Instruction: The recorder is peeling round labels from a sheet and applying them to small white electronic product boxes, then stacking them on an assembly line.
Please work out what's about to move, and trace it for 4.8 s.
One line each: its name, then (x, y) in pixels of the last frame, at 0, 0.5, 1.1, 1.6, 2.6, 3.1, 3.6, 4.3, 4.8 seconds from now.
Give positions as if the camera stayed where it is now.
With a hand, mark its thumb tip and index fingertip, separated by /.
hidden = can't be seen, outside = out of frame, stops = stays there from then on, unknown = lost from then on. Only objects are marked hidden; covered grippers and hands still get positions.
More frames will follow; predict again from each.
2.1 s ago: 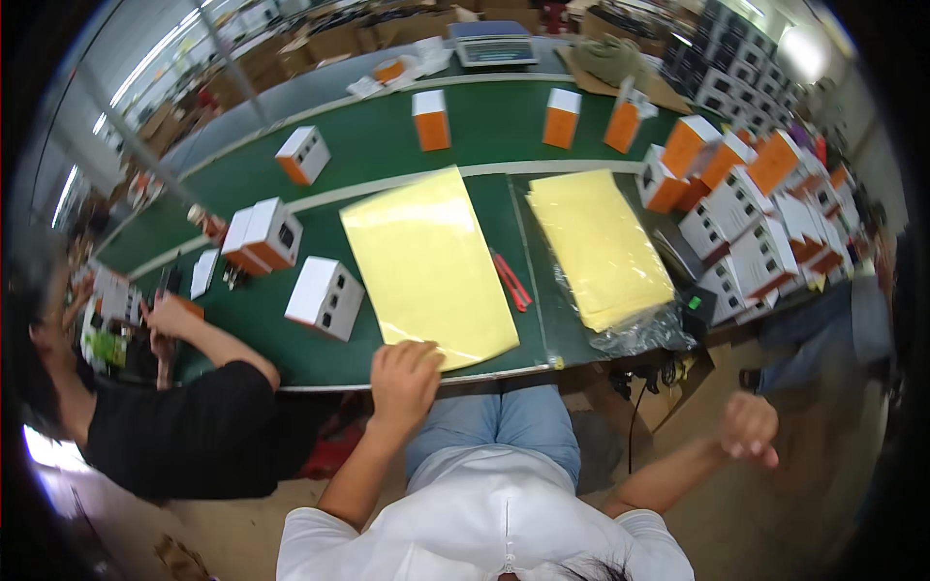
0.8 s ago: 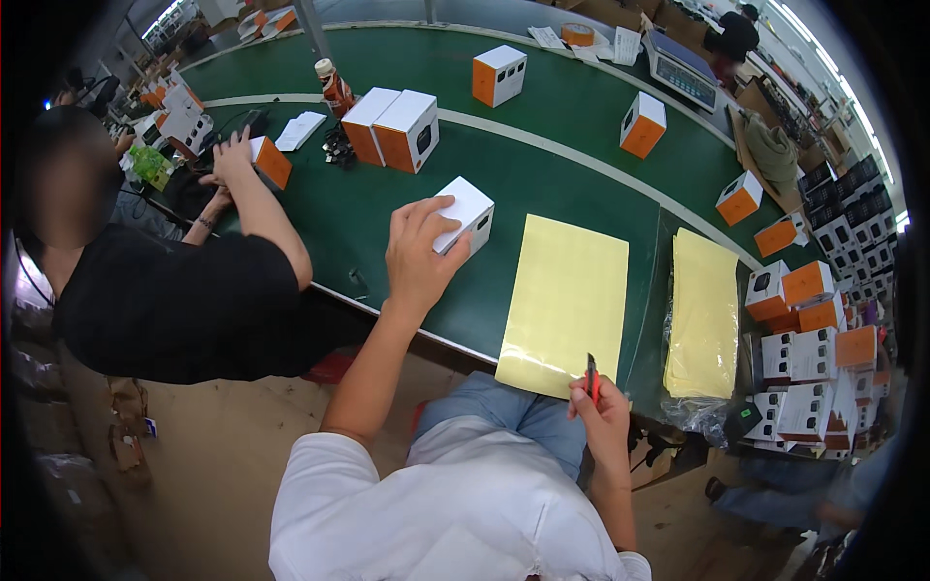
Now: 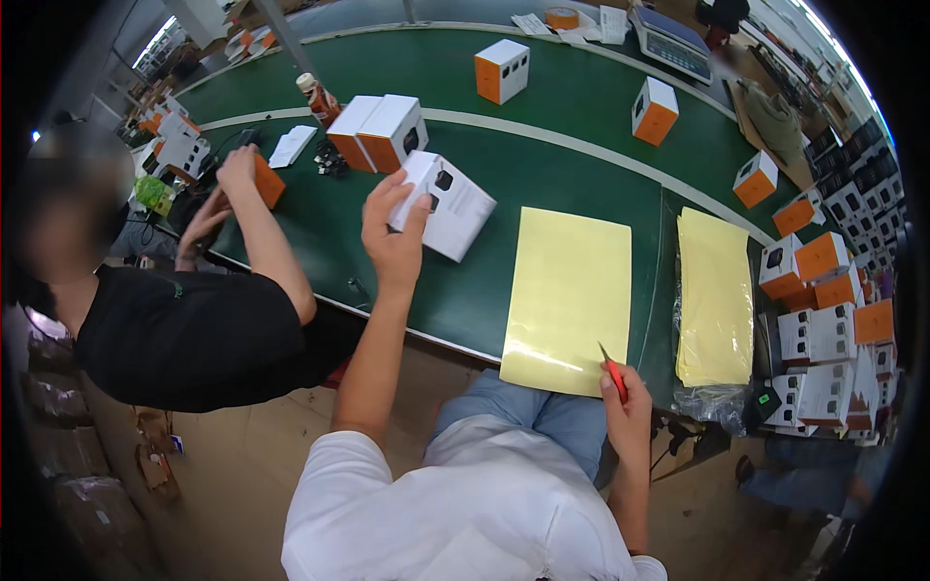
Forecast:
yellow label sheet: (570, 299) (571, 300) (558, 315) (537, 323) (534, 316) stops
red utility knife: (615, 375) (654, 362) (647, 357) (644, 285) (617, 277) stops
white and orange product box: (443, 205) (424, 195) stops
left hand: (423, 199)/(413, 187) (554, 320)/(572, 289) (545, 326)/(573, 297) (591, 290)/(594, 273) (592, 299)/(596, 277) (593, 289)/(598, 279) (595, 294)/(601, 281) stops
right hand: (609, 376)/(605, 373) (649, 368)/(647, 360) (649, 366)/(650, 353) (647, 298)/(646, 282) (626, 294)/(622, 285) stops

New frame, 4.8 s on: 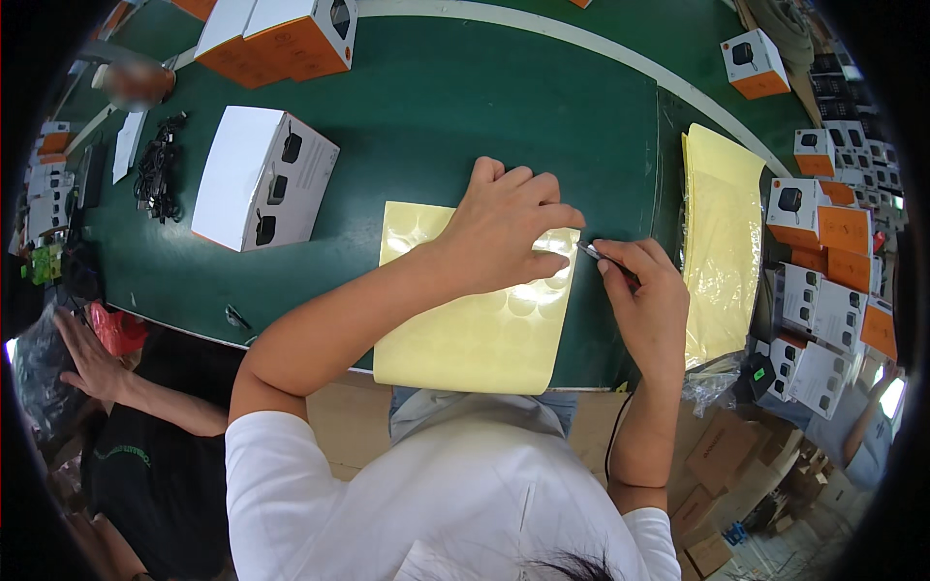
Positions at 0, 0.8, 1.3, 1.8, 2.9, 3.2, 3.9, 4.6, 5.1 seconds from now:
yellow label sheet: (475, 298) (476, 300) (479, 297) (484, 300) (508, 302) (520, 270) stops
red utility knife: (602, 259) (607, 257) (613, 264) (609, 266) (698, 306) (713, 361) (646, 429) (610, 411) (610, 419)
white and orange product box: (264, 177) (264, 177) (264, 177) (264, 177) (264, 177) (264, 177) (496, 309) (511, 326) (509, 345)
left hand: (558, 261)/(574, 229) (551, 269)/(576, 219) (549, 240)/(558, 224) (547, 222)/(546, 225) (537, 337)/(556, 269) (457, 236)/(429, 164) (401, 301)/(452, 258) (416, 313)/(462, 272) (423, 326)/(471, 284)
right hand: (609, 261)/(606, 246) (586, 247)/(605, 249) (592, 251)/(607, 252) (590, 248)/(606, 250) (672, 287)/(683, 289) (685, 333)/(696, 338) (609, 416)/(628, 414) (580, 407)/(607, 404) (535, 429)/(613, 412)

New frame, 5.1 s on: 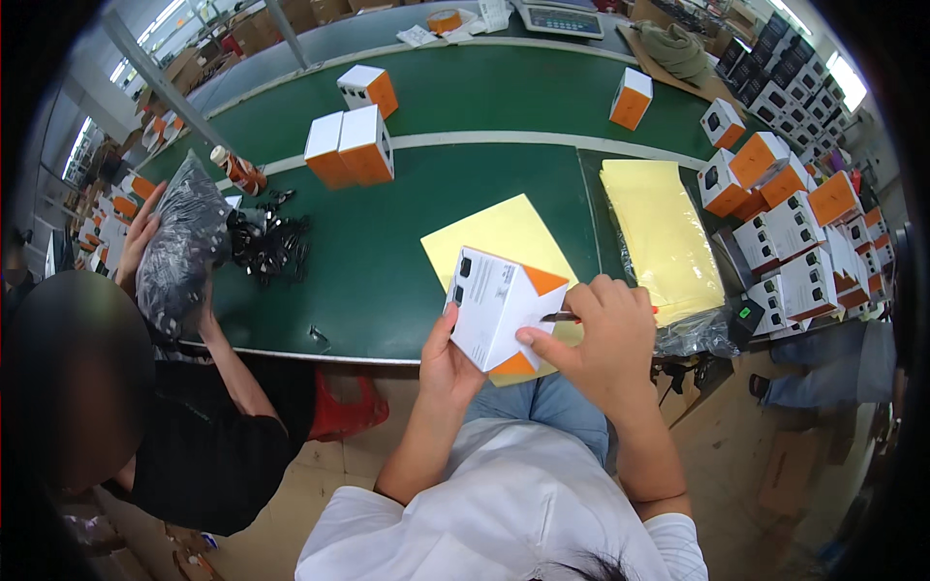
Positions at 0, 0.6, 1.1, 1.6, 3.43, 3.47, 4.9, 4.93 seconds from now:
yellow label sheet: (501, 269) (501, 269) (501, 269) (501, 269) (518, 310) (518, 310) (526, 307) (525, 305)
red utility knife: (574, 315) (633, 371) (677, 397) (664, 379) (567, 241) (567, 242) (588, 239) (594, 239)
white and orange product box: (506, 311) (650, 177) (705, 164) stops
white and orange product box: (631, 99) (631, 99) (631, 99) (649, 113) (393, 207) stops
left hand: (449, 305)/(476, 282) (636, 171)/(610, 135) (707, 163)/(697, 148) (661, 114)/(648, 88) (537, 258)/(536, 233) (537, 258)/(536, 232) (539, 251)/(536, 219) (538, 249)/(536, 215)
right hand: (524, 333)/(576, 313) (613, 364)/(612, 362) (659, 393)/(662, 382) (648, 380)/(657, 366) (570, 241)/(564, 234) (569, 241)/(563, 234) (569, 238)/(582, 237) (574, 239)/(587, 237)

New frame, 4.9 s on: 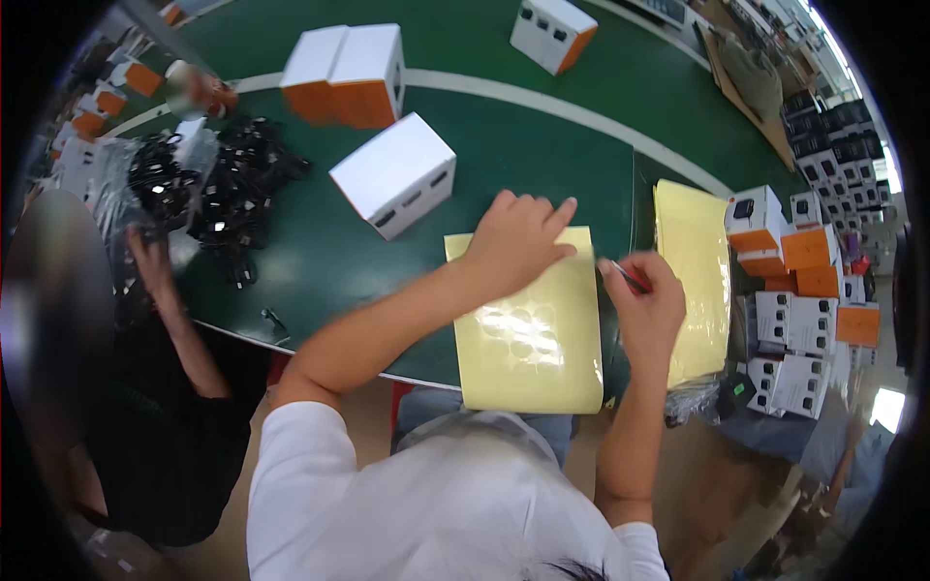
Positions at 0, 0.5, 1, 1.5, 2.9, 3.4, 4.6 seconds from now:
yellow label sheet: (526, 318) (529, 338) (529, 338) (529, 338) (529, 338) (529, 338) (538, 308)
red utility knife: (632, 279) (649, 352) (617, 394) (608, 405) (609, 421) (651, 341) (677, 343)
white and orange product box: (394, 176) (417, 205) (522, 358) (522, 380) (515, 401) (388, 243) (363, 216)
left hand: (560, 260)/(571, 220) (409, 238)/(412, 200) (499, 388)/(518, 348) (494, 410)/(514, 371) (495, 427)/(518, 390) (387, 286)/(380, 248) (491, 327)/(501, 274)
right hand: (609, 270)/(625, 273) (616, 344)/(634, 344) (567, 386)/(597, 385) (577, 391)/(609, 401) (547, 413)/(565, 396) (636, 348)/(648, 311) (671, 350)/(670, 331)

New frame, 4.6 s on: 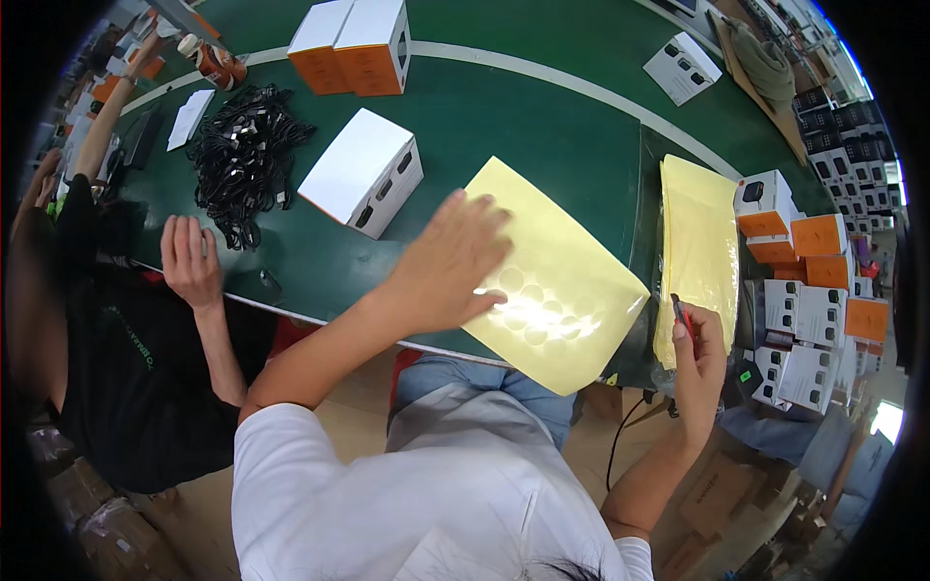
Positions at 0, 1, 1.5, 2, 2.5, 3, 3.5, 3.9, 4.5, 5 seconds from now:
yellow label sheet: (541, 276) (534, 260) (529, 255) (530, 254) (532, 256) (541, 260) (562, 257) stops
red utility knife: (683, 320) (616, 338) (540, 324) (531, 327) (532, 326) (583, 342) (623, 378) (604, 385) (601, 358) (643, 377)
white and orange product box: (362, 173) (362, 173) (362, 173) (362, 173) (362, 173) (362, 173) (409, 227) (443, 267) (488, 322) (669, 167)
left hand: (492, 295)/(503, 241) (496, 317)/(508, 273) (487, 333)/(506, 298) (489, 331)/(507, 298) (490, 331)/(509, 299) (490, 307)/(510, 283) (379, 229)/(367, 168) unknown
right hand: (677, 326)/(676, 306) (615, 343)/(608, 325) (544, 325)/(539, 315) (543, 327)/(533, 318) (518, 331)/(533, 322) (553, 341)/(576, 338) (583, 367)/(605, 365) (560, 381)/(586, 376) (546, 372)/(602, 364) (627, 365)/(637, 363)

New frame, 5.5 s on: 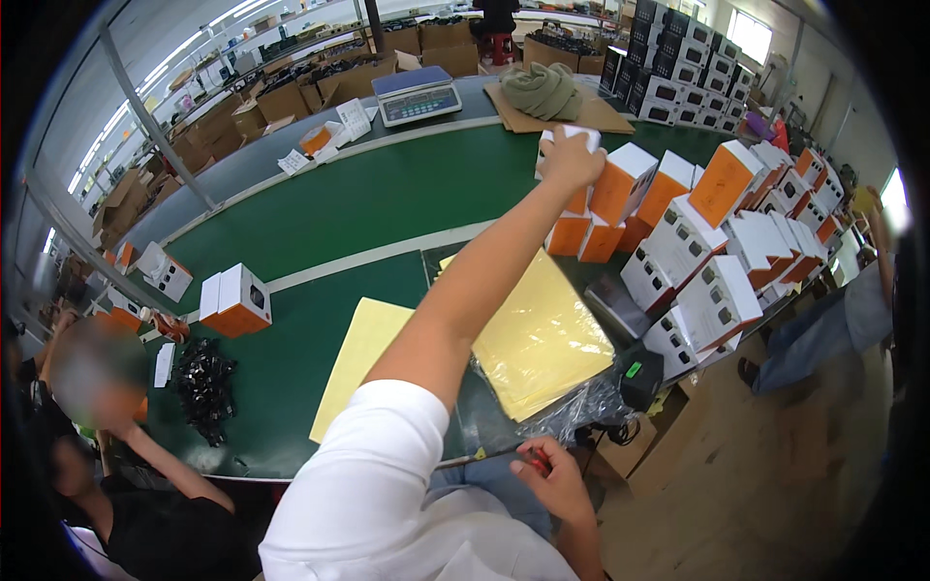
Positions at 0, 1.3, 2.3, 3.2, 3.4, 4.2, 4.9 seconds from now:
yellow label sheet: (363, 363) (363, 363) (363, 363) (384, 392) (393, 387) stops
red utility knife: (541, 463) (657, 470) (502, 460) (426, 436) (427, 441) (431, 448) (448, 443)
white and orange product box: (571, 157) (585, 175) stops
white and orange product box: hidden (358, 228) (287, 346) (273, 355) stops
left hand: (594, 147)/(579, 128) (363, 228)/(325, 217) (294, 339)/(261, 315) (370, 455)/(379, 424) (397, 463)/(404, 424) (402, 459)/(407, 416) (400, 456)/(399, 415)
right hand: (515, 465)/(526, 450) (652, 469)/(664, 441) (499, 472)/(493, 448) (427, 440)/(423, 427) (430, 443)/(419, 432) (427, 452)/(424, 442) (432, 448)/(443, 440)

